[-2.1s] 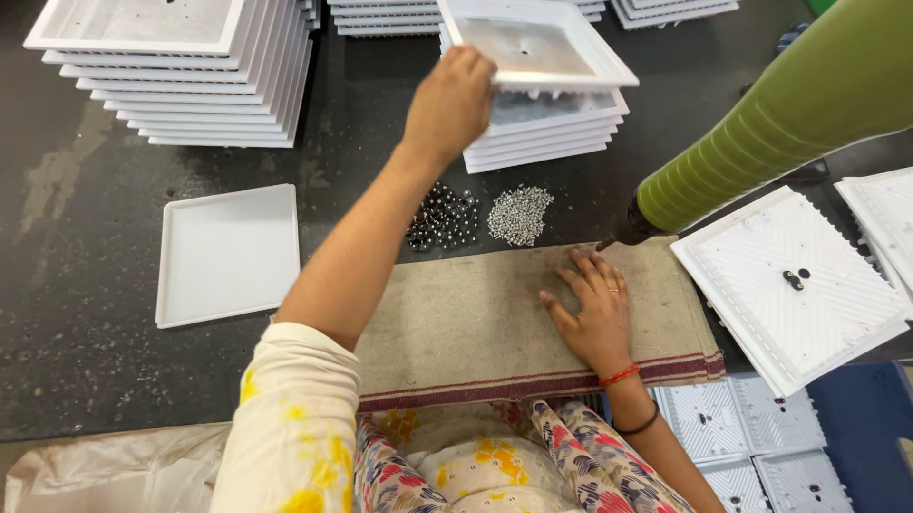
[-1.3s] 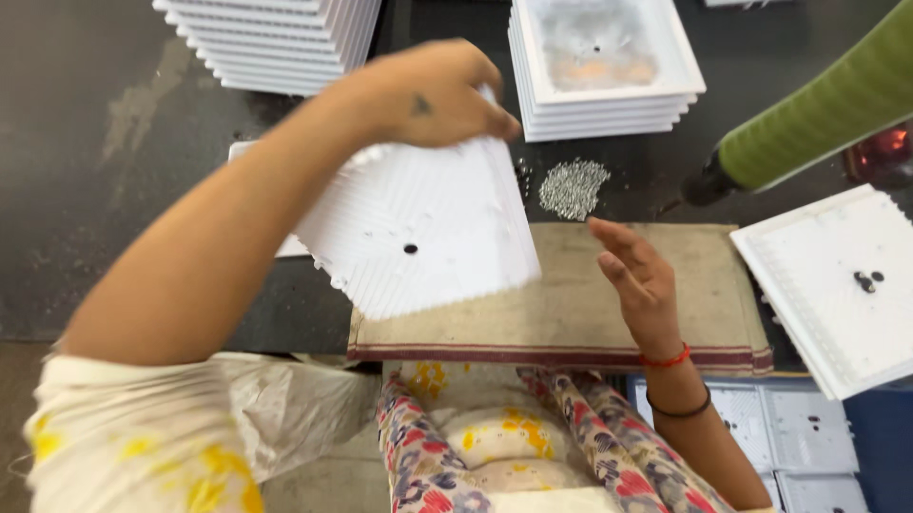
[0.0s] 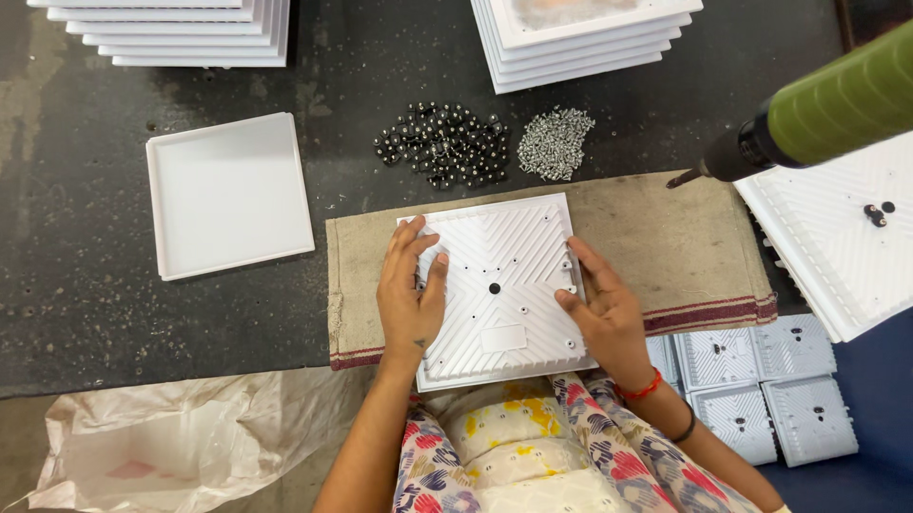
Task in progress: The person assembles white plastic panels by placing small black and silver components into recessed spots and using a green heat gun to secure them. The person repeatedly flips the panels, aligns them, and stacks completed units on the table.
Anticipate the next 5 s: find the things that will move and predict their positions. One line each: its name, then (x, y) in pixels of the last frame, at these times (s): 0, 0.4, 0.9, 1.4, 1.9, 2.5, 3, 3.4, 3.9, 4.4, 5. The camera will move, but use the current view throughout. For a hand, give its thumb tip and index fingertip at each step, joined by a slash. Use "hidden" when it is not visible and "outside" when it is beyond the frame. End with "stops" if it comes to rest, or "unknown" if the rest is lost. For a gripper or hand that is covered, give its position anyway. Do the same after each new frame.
left hand: (441, 257)/(435, 242) (455, 288)/(434, 255) (458, 276)/(442, 241) stops
right hand: (558, 297)/(568, 243) (547, 292)/(547, 258) (554, 268)/(550, 242) stops

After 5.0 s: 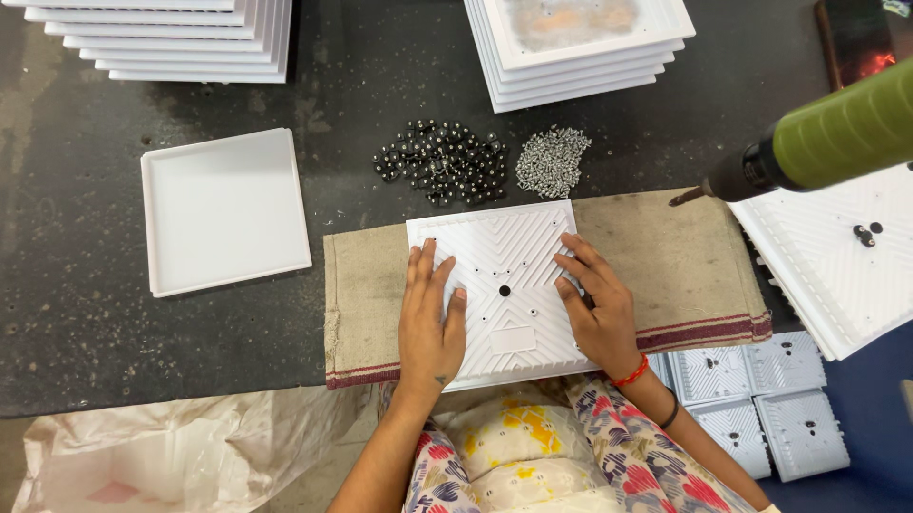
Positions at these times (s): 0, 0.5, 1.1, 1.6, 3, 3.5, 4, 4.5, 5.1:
green electric screwdriver: (830, 140) (830, 140) (830, 140) (830, 140) (709, 181) (679, 190) (665, 184) (652, 165) (661, 170)
left hand: (459, 290)/(452, 260) (458, 286)/(451, 259) (454, 284)/(450, 256) (433, 207)/(426, 192) (500, 280)/(508, 268) (493, 278)/(500, 269) (494, 277)/(500, 267) (492, 272)/(496, 259) (472, 261)/(477, 246)
right hand: (561, 282)/(558, 258) (563, 282)/(559, 259) (610, 270)/(614, 235) (736, 223)/(722, 208) (601, 201)/(624, 166) (562, 213)/(582, 185) (553, 206)/(571, 189) (537, 199)/(556, 193) (537, 203)/(558, 183)

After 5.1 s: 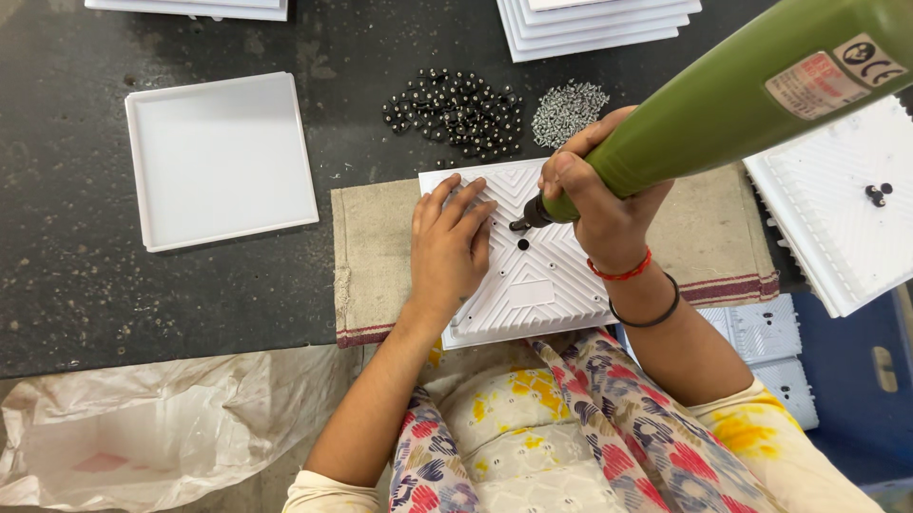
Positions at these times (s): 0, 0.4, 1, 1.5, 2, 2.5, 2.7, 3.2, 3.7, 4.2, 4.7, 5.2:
white ribbed square panel housing: (521, 251) (521, 252) (523, 254) (519, 253) (517, 248) (517, 248) (518, 246) (528, 234) stops
green electric screwdriver: (720, 108) (706, 111) (796, 91) (893, 105) outside stops
small black cable clamp: (519, 225) (519, 225) (519, 225) (519, 225) (519, 225) (517, 226) (519, 223) (518, 192) stops
left hand: (485, 225)/(491, 208) (485, 226)/(491, 207) (510, 275)/(484, 223) (492, 342)/(494, 262) (490, 342)/(493, 260) (487, 337)/(494, 259) (483, 334)/(501, 266) (475, 313)/(511, 255) (478, 308)/(511, 245) stops
right hand: (568, 155)/(592, 133) (559, 159)/(590, 135) (643, 116)/(680, 88) (806, 97)/(832, 79) (662, 169)/(670, 154) (595, 201)/(598, 200) (595, 200)/(597, 198) (624, 190)/(616, 188) (620, 190)/(612, 191) stops

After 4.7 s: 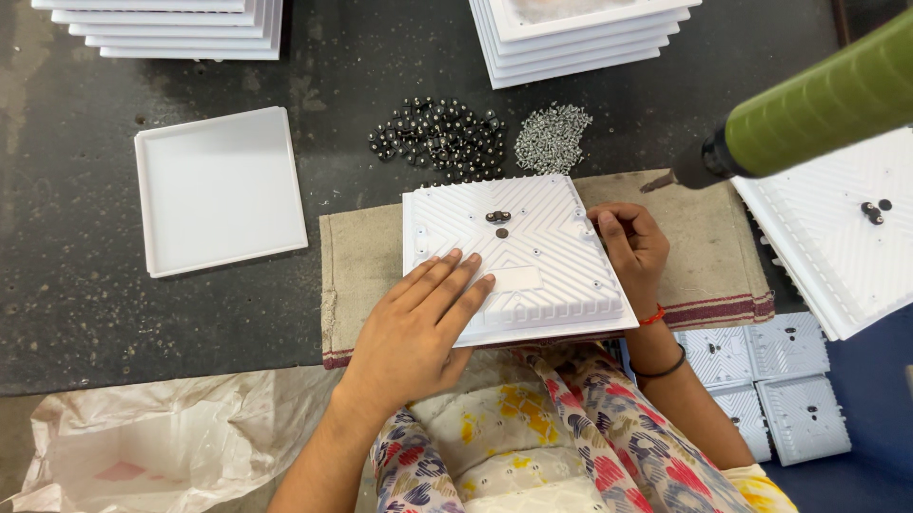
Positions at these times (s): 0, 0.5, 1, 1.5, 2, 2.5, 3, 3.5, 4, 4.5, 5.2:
white ribbed square panel housing: (514, 256) (512, 257) (508, 259) (531, 385) (500, 284) stops
small black cable clamp: (498, 217) (497, 217) (495, 217) (490, 329) hidden hidden hidden hidden hidden hidden hidden
left hand: (453, 339)/(488, 278) (451, 340)/(487, 277) (442, 325)/(478, 280) (391, 419)/(403, 400) (444, 245)/(394, 198) (423, 268)/(385, 225) (423, 267)/(399, 227) (429, 233)/(403, 196) (422, 255)/(399, 222) (423, 241)/(399, 204) (424, 269)/(405, 235)
right hand: (605, 213)/(596, 215) (604, 216)/(594, 217) (601, 220)/(593, 219) (614, 313)/(607, 284) (580, 305)/(574, 295) (584, 269)/(600, 238) (586, 257)/(593, 226) stops

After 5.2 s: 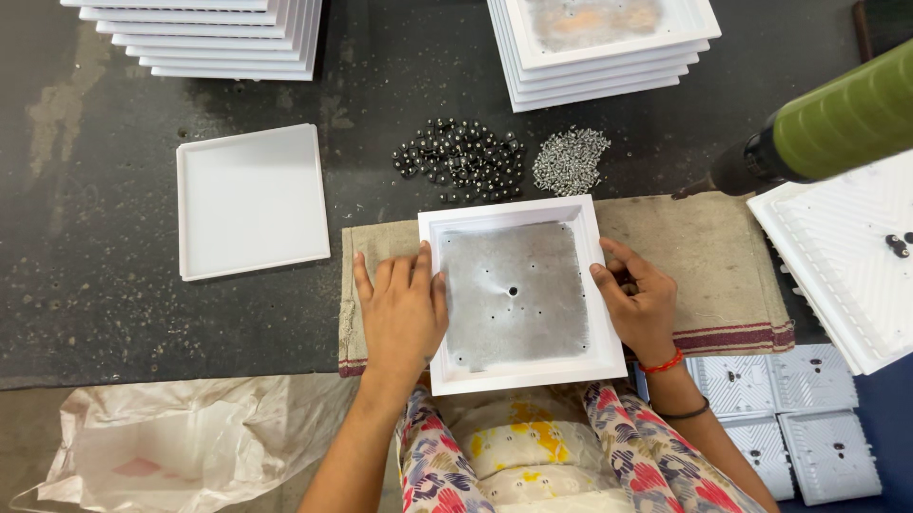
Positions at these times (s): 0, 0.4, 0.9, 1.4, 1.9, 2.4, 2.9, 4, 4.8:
white ribbed square panel housing: (518, 294) (518, 293) (518, 292) (518, 292) (519, 292) (516, 289) (519, 291) (472, 226) (472, 226)
flat white square diffuser cover: (253, 201) (253, 201) (253, 201) (253, 201) (253, 201) (253, 201) (223, 214) (497, 356) (575, 289)
left hand: (441, 279)/(424, 246) (442, 279)/(425, 246) (441, 277)/(424, 246) (441, 278)/(425, 246) (442, 279)/(424, 246) (461, 295)/(422, 251) (311, 275)/(303, 238) (391, 380)/(411, 350) (421, 286)/(421, 277)
right hand: (595, 268)/(604, 240) (595, 267)/(604, 239) (594, 267)/(603, 238) (595, 267)/(604, 239) (595, 267)/(604, 239) (600, 263)/(605, 240) (600, 268)/(609, 244) (582, 326)/(579, 282) (640, 286)/(651, 235)

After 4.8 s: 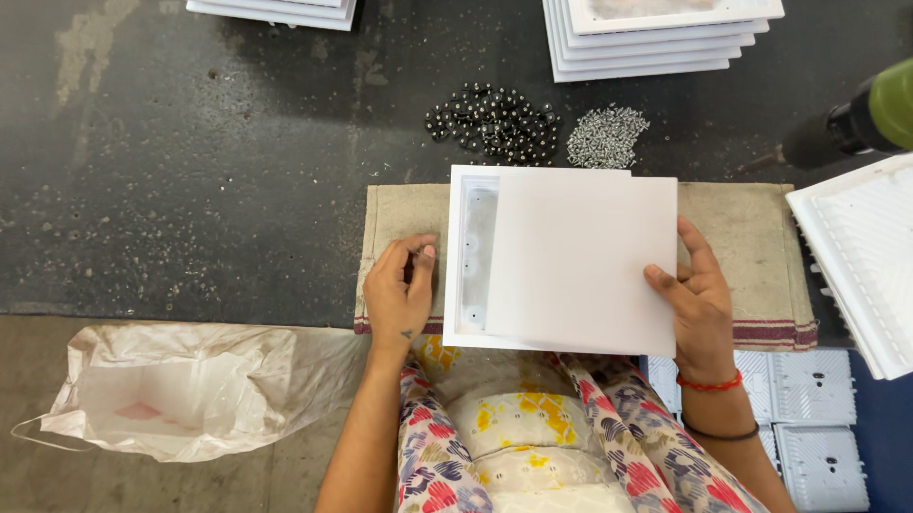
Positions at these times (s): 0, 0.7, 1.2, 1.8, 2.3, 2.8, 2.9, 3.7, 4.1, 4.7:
white ribbed square panel housing: (482, 256) (541, 260) (537, 258) (537, 256) (537, 259) (540, 256) (539, 255) (496, 267) (611, 308) (572, 286)
flat white square diffuser cover: (585, 262) (540, 258) (536, 257) (538, 252) (539, 256) (543, 251) (542, 251) (499, 267) (642, 339) (581, 309)
left hand: (429, 249)/(430, 241) (433, 250)/(434, 240) (474, 264)/(442, 226) (514, 293)/(489, 245) (513, 287)/(487, 243) (512, 282)/(488, 239) (512, 281)/(488, 237) (427, 273)/(409, 221) (495, 347)/(563, 322) (497, 309)/(511, 262)
right hand: (651, 268)/(667, 218) (610, 272)/(629, 227) (550, 288)/(561, 250) (549, 292)/(565, 246) (535, 235)/(552, 186) (536, 235)/(563, 171) (560, 230)/(595, 168) (560, 332)/(581, 286) (624, 323)/(637, 255) (640, 299)/(615, 257)

